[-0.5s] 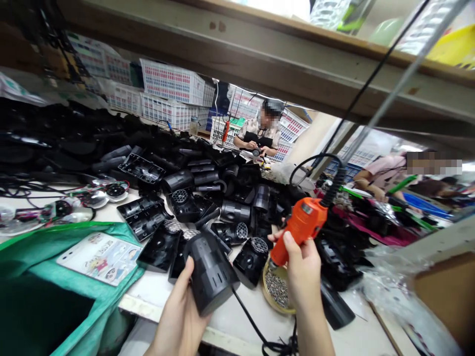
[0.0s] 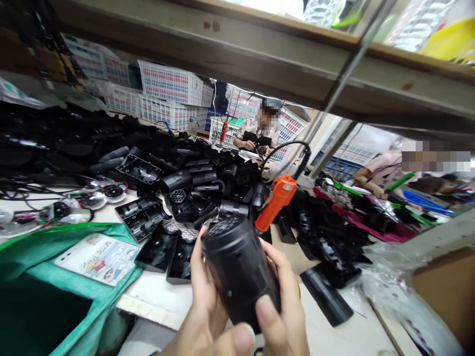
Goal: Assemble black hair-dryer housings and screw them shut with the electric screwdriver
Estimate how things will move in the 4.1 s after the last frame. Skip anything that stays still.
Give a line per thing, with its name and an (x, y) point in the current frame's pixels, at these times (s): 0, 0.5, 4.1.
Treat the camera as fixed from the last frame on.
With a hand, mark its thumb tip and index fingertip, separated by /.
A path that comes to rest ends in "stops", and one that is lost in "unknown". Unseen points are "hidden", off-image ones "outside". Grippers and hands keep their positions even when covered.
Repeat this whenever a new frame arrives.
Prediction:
black cylindrical housing with cord: (240, 274) (265, 277) (207, 287)
left hand: (237, 297)/(199, 229) (277, 326)/(241, 238) (205, 304)/(200, 262)
right hand: (271, 284)/(264, 245) (291, 261)/(257, 251) (228, 284)/(237, 293)

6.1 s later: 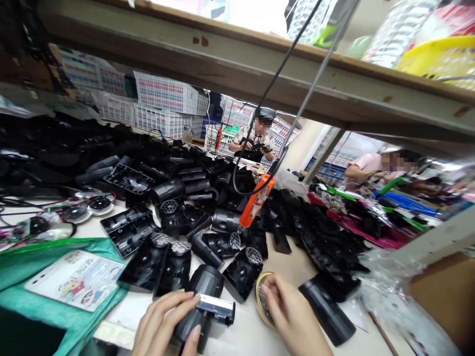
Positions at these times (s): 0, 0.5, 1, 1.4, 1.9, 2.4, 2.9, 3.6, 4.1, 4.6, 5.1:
orange electric screwdriver: (257, 201) (257, 201) (263, 217) (282, 274) (257, 269) (271, 251) (254, 247) (219, 223) (278, 232) (255, 201) (255, 201)
black cylindrical housing with cord: hidden hidden (199, 307) (202, 305) (199, 306) (199, 307) (202, 308) (202, 314) (192, 308) (194, 310) (206, 343)
black U-shaped bracket: hidden hidden (215, 309) (213, 317) (206, 315) (217, 318) (218, 315) (222, 329) (205, 316) (186, 284) (210, 308)
right hand: (261, 288)/(259, 299) (265, 283)/(255, 300) (244, 231)/(249, 226) (235, 270)/(247, 254) (223, 271)/(231, 258) (233, 251)/(244, 240) (218, 255)/(230, 241) (192, 255)/(196, 247) (245, 233)/(253, 227) (208, 313)/(208, 286) (222, 307)/(206, 295)

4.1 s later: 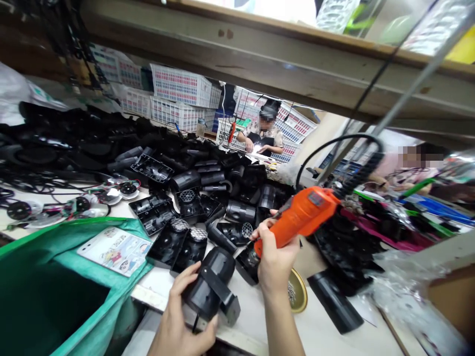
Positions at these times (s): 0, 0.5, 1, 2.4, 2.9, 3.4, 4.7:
orange electric screwdriver: (297, 220) (275, 191) (275, 191) (275, 191) (275, 191) (261, 195) (275, 214)
black cylindrical housing with cord: (209, 284) (212, 285) (223, 312) (238, 308) (237, 308) (231, 309) (231, 309)
black U-shaped bracket: (221, 292) (206, 263) (226, 285) (231, 287) (229, 290) (228, 295) (228, 295)
left hand: (205, 303)/(196, 277) (194, 271)/(194, 272) unknown
right hand: (261, 221)/(269, 217) (227, 287)/(226, 265) (238, 284)/(223, 274) (278, 274)/(276, 273) (256, 266)/(248, 267) (248, 211)/(251, 205) (244, 221)/(248, 212)

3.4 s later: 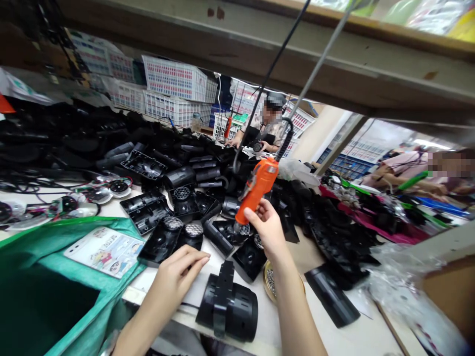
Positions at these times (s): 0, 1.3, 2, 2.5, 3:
orange electric screwdriver: (257, 191) (271, 211) (316, 215) (361, 247) (318, 247)
black cylindrical housing with cord: (228, 308) (228, 308) (228, 308) (214, 288) (213, 291)
black U-shaped bracket: (223, 294) (223, 294) (224, 294) (211, 272) (209, 274)
left hand: (205, 260)/(210, 263) (207, 262)/(211, 267) (197, 325)/(216, 290) (199, 307)/(194, 271) (203, 312)/(216, 270)
right hand: (244, 208)/(247, 201) (238, 219)/(242, 209) (274, 220)/(280, 209) (301, 246)/(306, 230) (264, 255)/(269, 240)

